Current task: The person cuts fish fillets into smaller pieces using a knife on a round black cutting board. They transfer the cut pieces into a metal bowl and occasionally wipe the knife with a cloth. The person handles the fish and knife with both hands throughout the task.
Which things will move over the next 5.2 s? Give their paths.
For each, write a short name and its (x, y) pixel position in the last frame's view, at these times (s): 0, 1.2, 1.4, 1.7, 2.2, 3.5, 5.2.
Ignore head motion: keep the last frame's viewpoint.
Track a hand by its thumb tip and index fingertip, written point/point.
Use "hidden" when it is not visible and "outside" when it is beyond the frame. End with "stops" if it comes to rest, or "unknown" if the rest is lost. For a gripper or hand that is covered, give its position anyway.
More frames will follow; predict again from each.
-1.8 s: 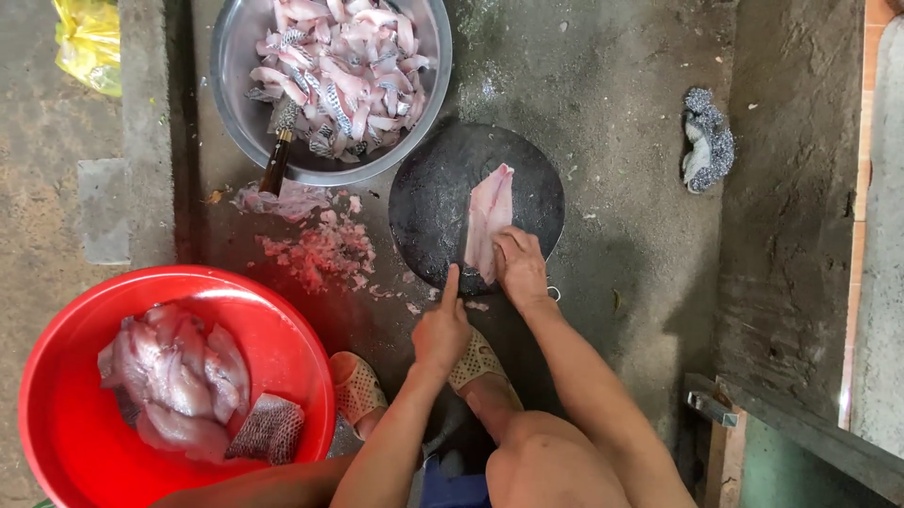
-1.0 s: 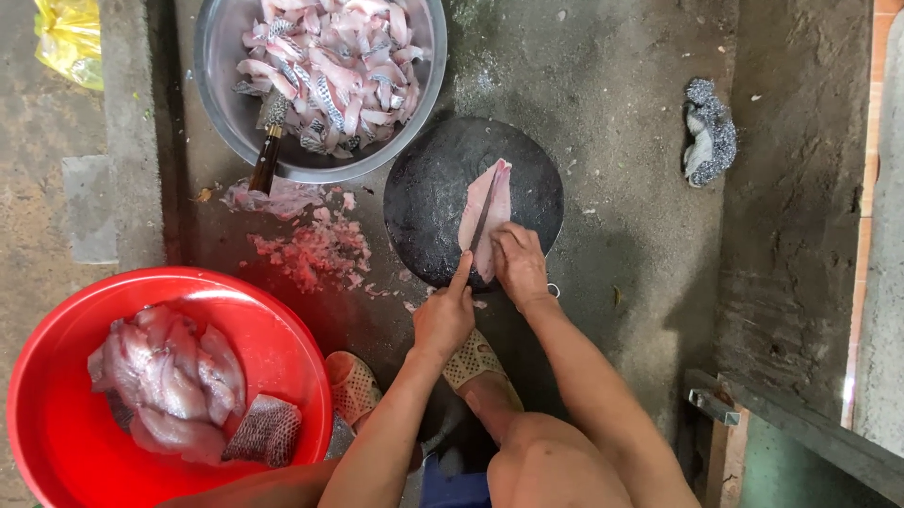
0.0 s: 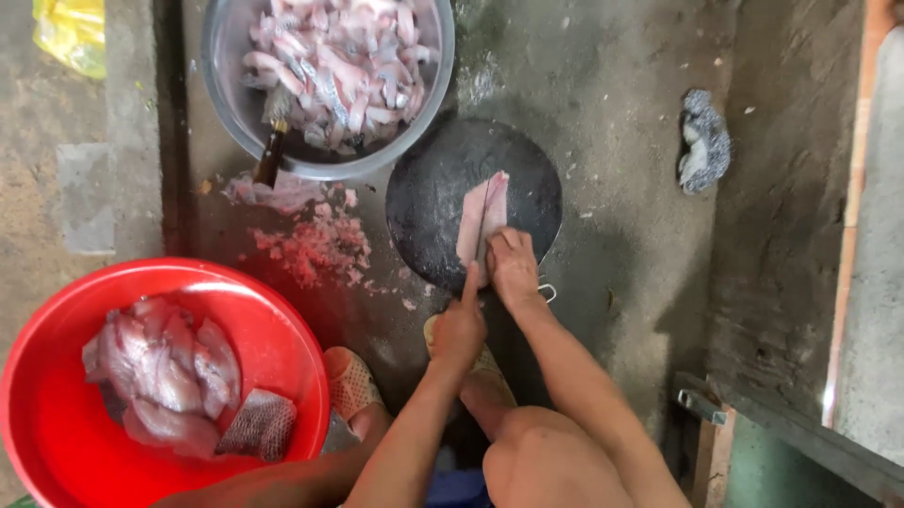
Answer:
dark-bladed kitchen knife: (479, 240) (472, 247) (478, 245) (490, 194) (485, 234) (486, 239) (367, 218)
pink fish fillet: (483, 224) (482, 218) (482, 218) (484, 209) (495, 219) (502, 215) (527, 190)
half fillet of pink fish: hidden hidden hidden hidden hidden (469, 229) (433, 229)
left hand: (475, 312)/(473, 270) (463, 305)/(463, 265) (471, 303)/(471, 261) (478, 263)/(482, 222) (495, 309)/(480, 265) (490, 314)/(481, 267) (347, 288)/(355, 243)
right hand: (491, 248)/(489, 245) (493, 260)/(494, 239) (490, 257)/(495, 242) (502, 255)/(505, 248) (509, 252)/(512, 238) (516, 250)/(523, 236) (440, 217)/(443, 211)

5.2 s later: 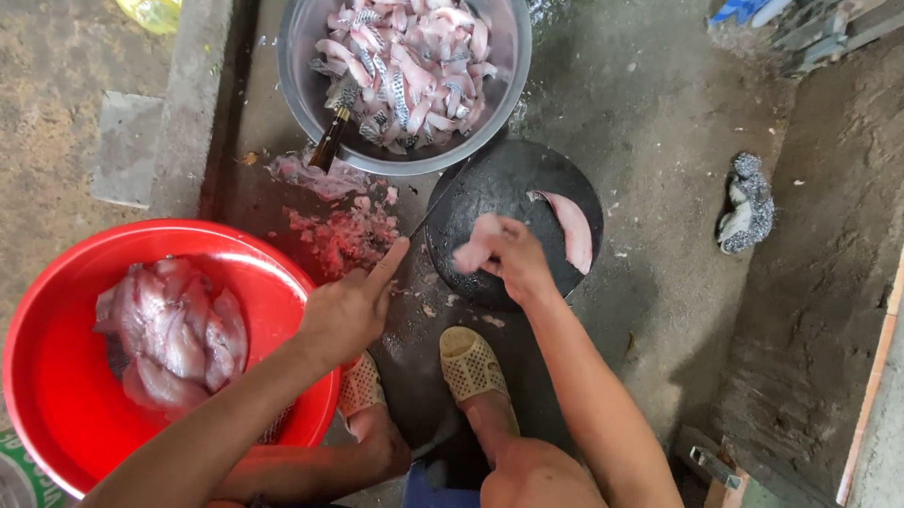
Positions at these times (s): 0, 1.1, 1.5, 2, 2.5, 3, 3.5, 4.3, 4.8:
dark-bladed kitchen knife: (422, 222) (437, 231) (474, 237) (477, 232) (469, 230) (495, 218) (479, 263) (499, 251) (481, 235)
half fillet of pink fish: (479, 244) (513, 239) (508, 231) (506, 223) (502, 228) (485, 240) (498, 252) (499, 250) (501, 258)
left hand: (388, 287)/(406, 244) (382, 285)/(417, 250) (409, 279)/(451, 253) (422, 271)/(460, 247) (419, 271)/(455, 241) (434, 258)/(474, 231) (410, 300)/(452, 275) (433, 286)/(472, 265) (433, 282)/(470, 249)
right hand: (485, 233)/(488, 228) (541, 271)/(548, 251) (502, 247)/(506, 244) (502, 240)/(501, 236) (501, 248)/(498, 236) (482, 255)/(478, 245) (497, 268)/(500, 258) (500, 261)/(498, 260) (510, 274)/(499, 266)

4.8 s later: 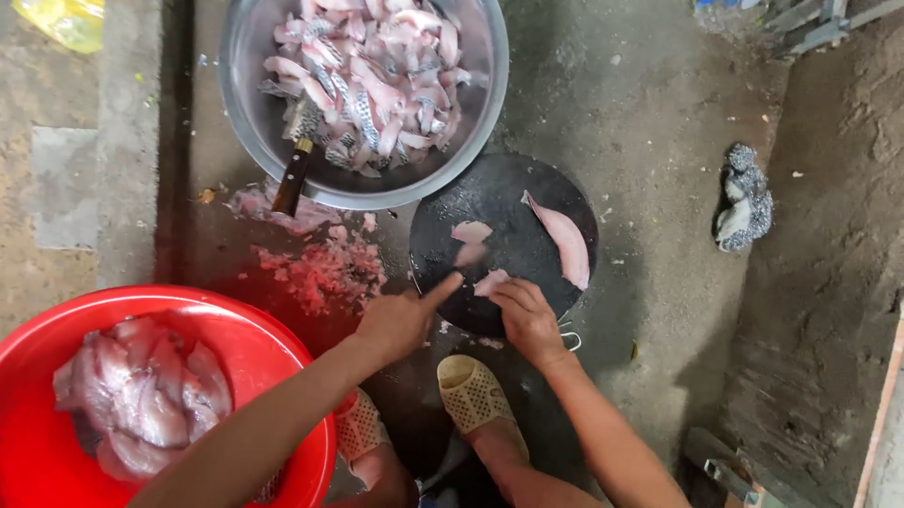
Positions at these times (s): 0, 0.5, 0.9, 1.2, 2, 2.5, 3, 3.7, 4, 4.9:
dark-bladed kitchen knife: (470, 264) (455, 262) (450, 272) (480, 304) (486, 294) (501, 279) (462, 307) (478, 306) (481, 306) (462, 280)
half fillet of pink fish: (493, 284) (483, 296) (491, 278) (491, 278) (496, 275) (500, 269) (498, 279) (504, 273) (505, 272) (472, 241)
left hand: (424, 320)/(460, 281) (401, 321)/(436, 284) (418, 338)/(438, 297) (439, 356)/(468, 325) (436, 339)/(468, 306) (446, 329)/(481, 296) (406, 373)/(435, 336) (442, 369)/(464, 329) (446, 370)/(467, 330) (444, 342)/(454, 304)
right hand: (505, 300)/(492, 293) (488, 302)/(493, 292) (536, 285)/(539, 271) (519, 289)/(521, 279) (506, 287)/(514, 288) (509, 280)/(516, 286) (519, 283)/(522, 279) (507, 279)/(517, 275) (503, 286)/(514, 279) (556, 245)/(574, 231)

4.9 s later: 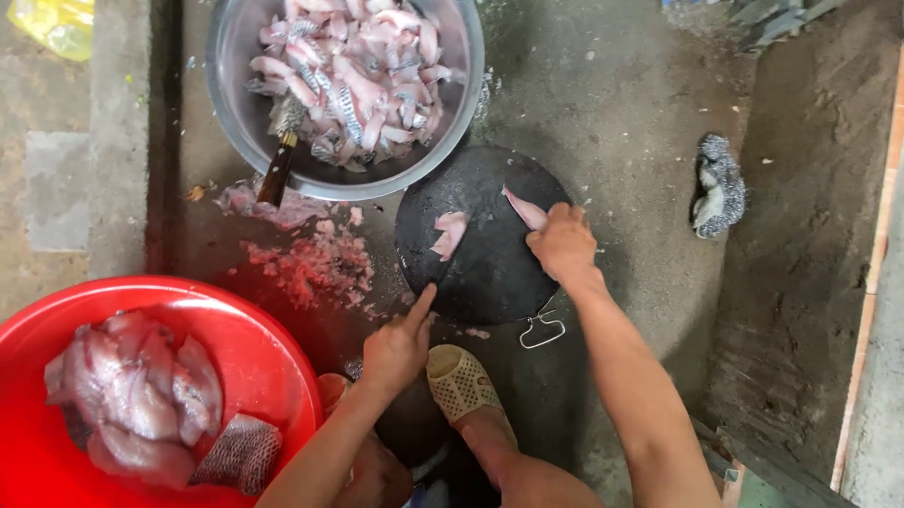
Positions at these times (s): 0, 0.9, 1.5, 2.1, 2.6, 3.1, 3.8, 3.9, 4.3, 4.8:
dark-bladed kitchen knife: (442, 268) (447, 276) (483, 277) (492, 261) (497, 253) (482, 275) (495, 274) (500, 278) (497, 279) (499, 264)
pink fish fillet: (538, 219) (528, 241) (533, 236) (537, 234) (539, 234) (538, 238) (541, 234) (538, 235) (541, 234) (546, 231)
left hand: (426, 329)/(435, 291) (433, 333)/(440, 296) (452, 344)/(466, 310) (453, 323)/(476, 291) (452, 316)/(480, 277) (444, 334)/(466, 293) (452, 347)/(476, 304) (454, 350)/(481, 309) (453, 349)/(480, 308) (458, 335)/(485, 292)
right hand: (536, 235)/(553, 221) (513, 264)/(519, 230) (503, 260)/(507, 256) (504, 258)/(504, 255) (504, 256)/(505, 253) (505, 256)/(504, 252) (516, 255)/(518, 249) stops

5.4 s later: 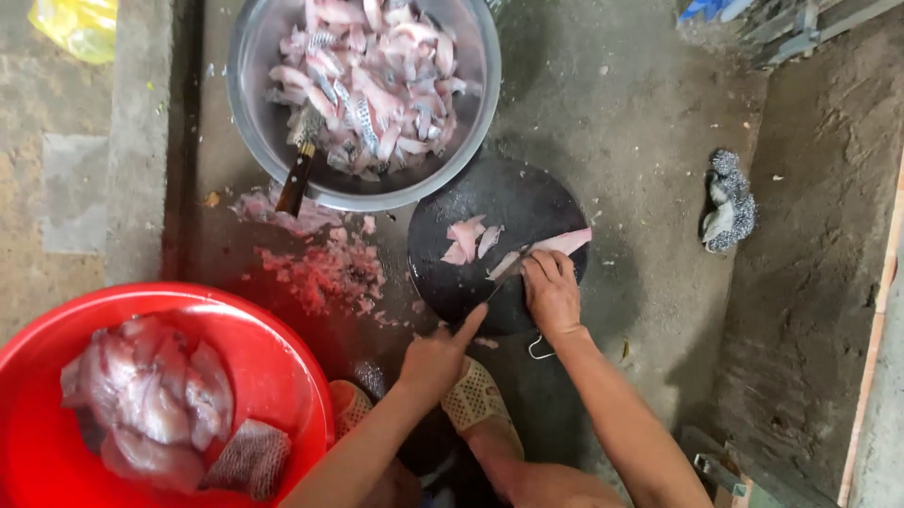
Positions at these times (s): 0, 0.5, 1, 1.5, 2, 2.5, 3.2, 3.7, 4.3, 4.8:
dark-bladed kitchen knife: (500, 282) (503, 267) (505, 274) (509, 232) (516, 289) (518, 282) (517, 276) (482, 270) (531, 280) (533, 274)
left hand: (459, 346)/(483, 302) (468, 331)/(488, 290) (467, 333)/(492, 296) (478, 301)/(498, 259) (469, 365)/(498, 323) (479, 346)/(504, 309) (479, 345)/(502, 303) (457, 343)/(473, 298) (491, 353)/(518, 312) (494, 350)/(519, 305)
right hand: (522, 266)/(524, 260) (522, 268)/(522, 260) (528, 268)/(528, 259) (532, 267)/(531, 259) (532, 264)/(536, 259) (530, 267)/(534, 262) (533, 269)/(533, 261) (545, 265)/(545, 255) stops

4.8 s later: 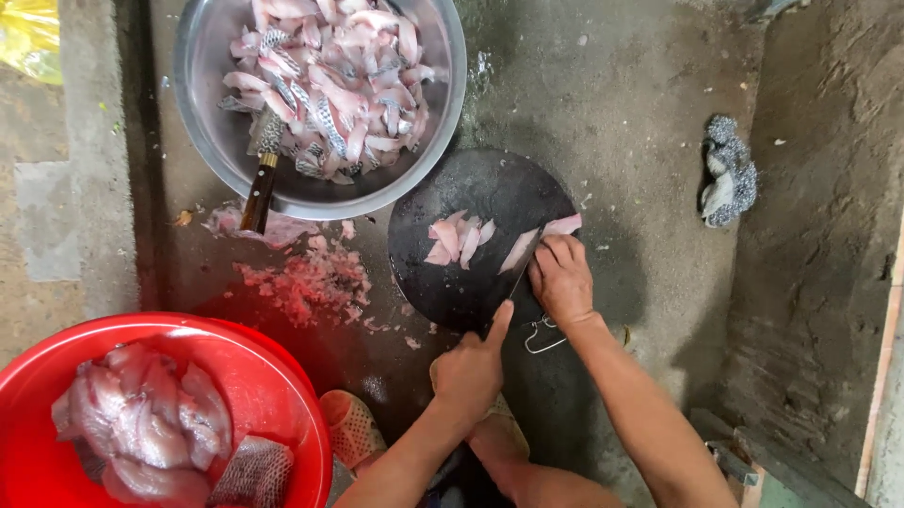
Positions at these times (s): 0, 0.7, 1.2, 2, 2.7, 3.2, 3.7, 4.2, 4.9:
dark-bladed kitchen knife: (521, 268) (508, 281) (509, 277) (505, 261) (533, 264) (532, 259) (522, 265) (481, 259) (499, 278)
pink fish fillet: (551, 233) (550, 232) (547, 236) (542, 241) (550, 234) (554, 233) (552, 231) (548, 239) (525, 239)
left hand: (486, 350)/(508, 302) (469, 362)/(492, 318) (474, 350)/(492, 309) (484, 331)/(496, 285) (509, 343)/(524, 297) (504, 338)/(522, 289) (492, 339)/(507, 289) (470, 334)/(472, 288) (476, 340)/(489, 299)
right hand: (531, 256)/(533, 250) (531, 255)/(534, 249) (533, 258)/(531, 250) (543, 253)/(542, 242) (541, 249)/(545, 248) (545, 250)/(546, 247) (542, 253)/(541, 247) (564, 239)/(566, 215) (558, 271)/(556, 265)

